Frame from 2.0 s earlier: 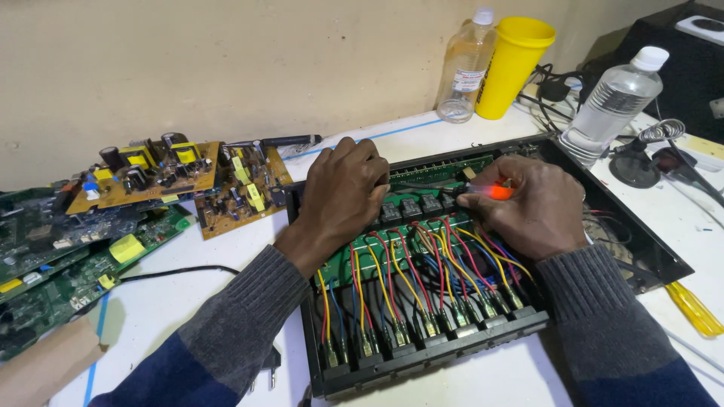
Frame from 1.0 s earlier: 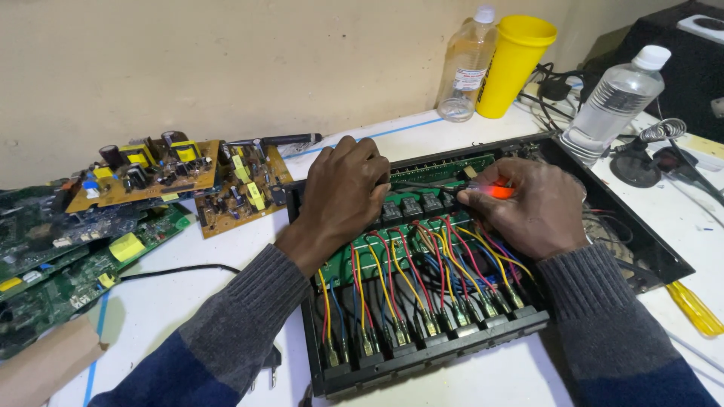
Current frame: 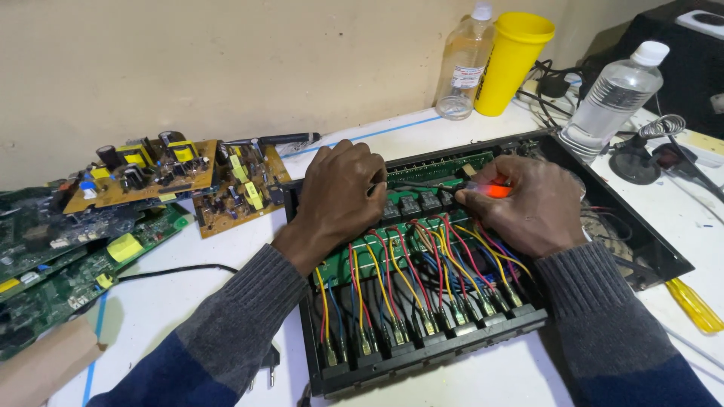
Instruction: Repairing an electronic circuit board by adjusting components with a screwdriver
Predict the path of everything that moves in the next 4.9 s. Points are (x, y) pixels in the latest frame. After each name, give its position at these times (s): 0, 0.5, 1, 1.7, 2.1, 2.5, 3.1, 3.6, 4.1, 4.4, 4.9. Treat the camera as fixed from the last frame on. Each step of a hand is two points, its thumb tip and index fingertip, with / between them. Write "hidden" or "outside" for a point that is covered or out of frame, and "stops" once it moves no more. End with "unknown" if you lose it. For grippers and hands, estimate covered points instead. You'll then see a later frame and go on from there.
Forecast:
screwdriver-like tool with clear and orange-red handle: (467, 185) (466, 185) (465, 185) (466, 185) (466, 184) (466, 185) (465, 185) (466, 183) (465, 184) (466, 184) (486, 181)

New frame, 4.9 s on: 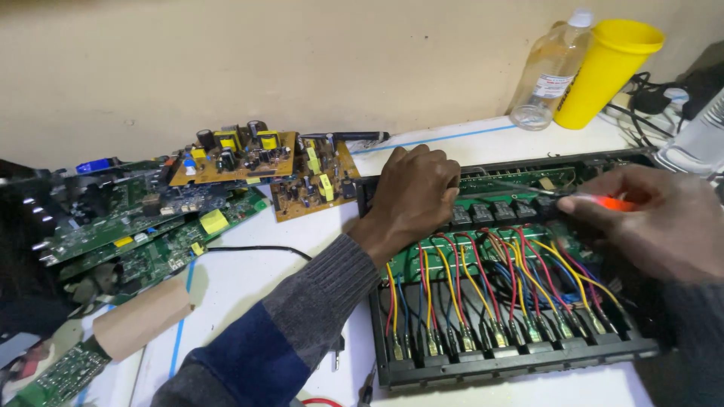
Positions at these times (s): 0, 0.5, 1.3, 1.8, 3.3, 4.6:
screwdriver-like tool with clear and orange-red handle: (571, 196) (524, 155) (587, 156) (582, 182) (556, 202) (555, 201)
left hand: (450, 190)/(445, 196) (452, 193)/(453, 184) (456, 189)/(450, 195) stops
right hand: (558, 200)/(574, 201) (542, 187)/(546, 164) (591, 164)/(601, 160) (583, 188)/(590, 190) (554, 209)/(564, 208) (553, 204)/(564, 208)

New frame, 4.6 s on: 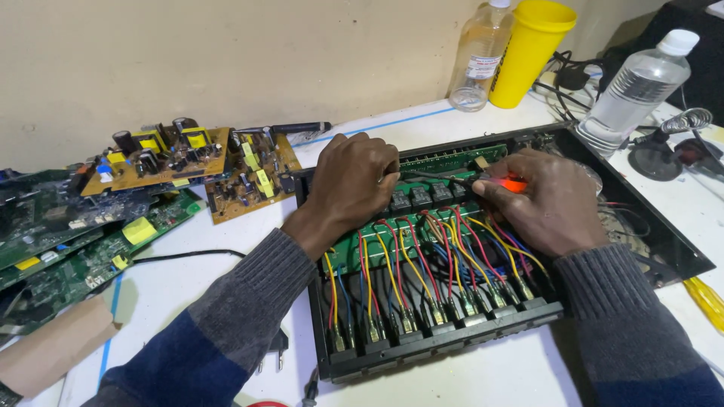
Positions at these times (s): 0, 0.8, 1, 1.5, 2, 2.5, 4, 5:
left hand: (387, 175)/(383, 184) (388, 174)/(384, 186) (388, 175)/(386, 183) (381, 157)/(386, 167) (394, 167)/(403, 166) (392, 177)/(391, 176) stops

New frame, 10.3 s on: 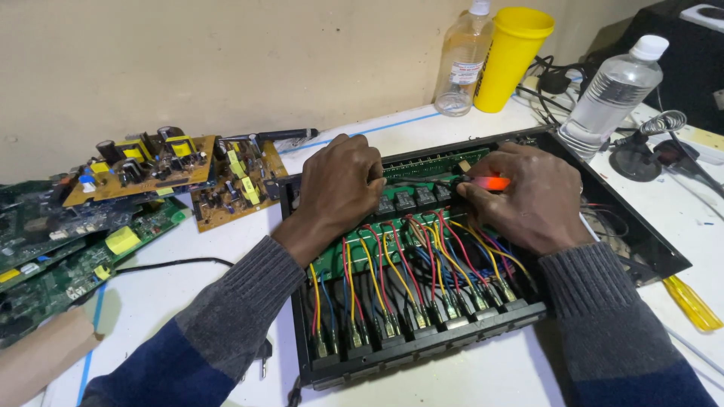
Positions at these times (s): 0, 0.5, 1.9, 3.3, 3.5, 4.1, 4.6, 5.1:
left hand: (376, 182)/(372, 183) (375, 182)/(369, 186) (370, 179)/(370, 188) (376, 186)/(372, 188) (374, 185)/(372, 188) (374, 183)/(373, 187) (378, 178)/(375, 183) (361, 153)/(367, 152)

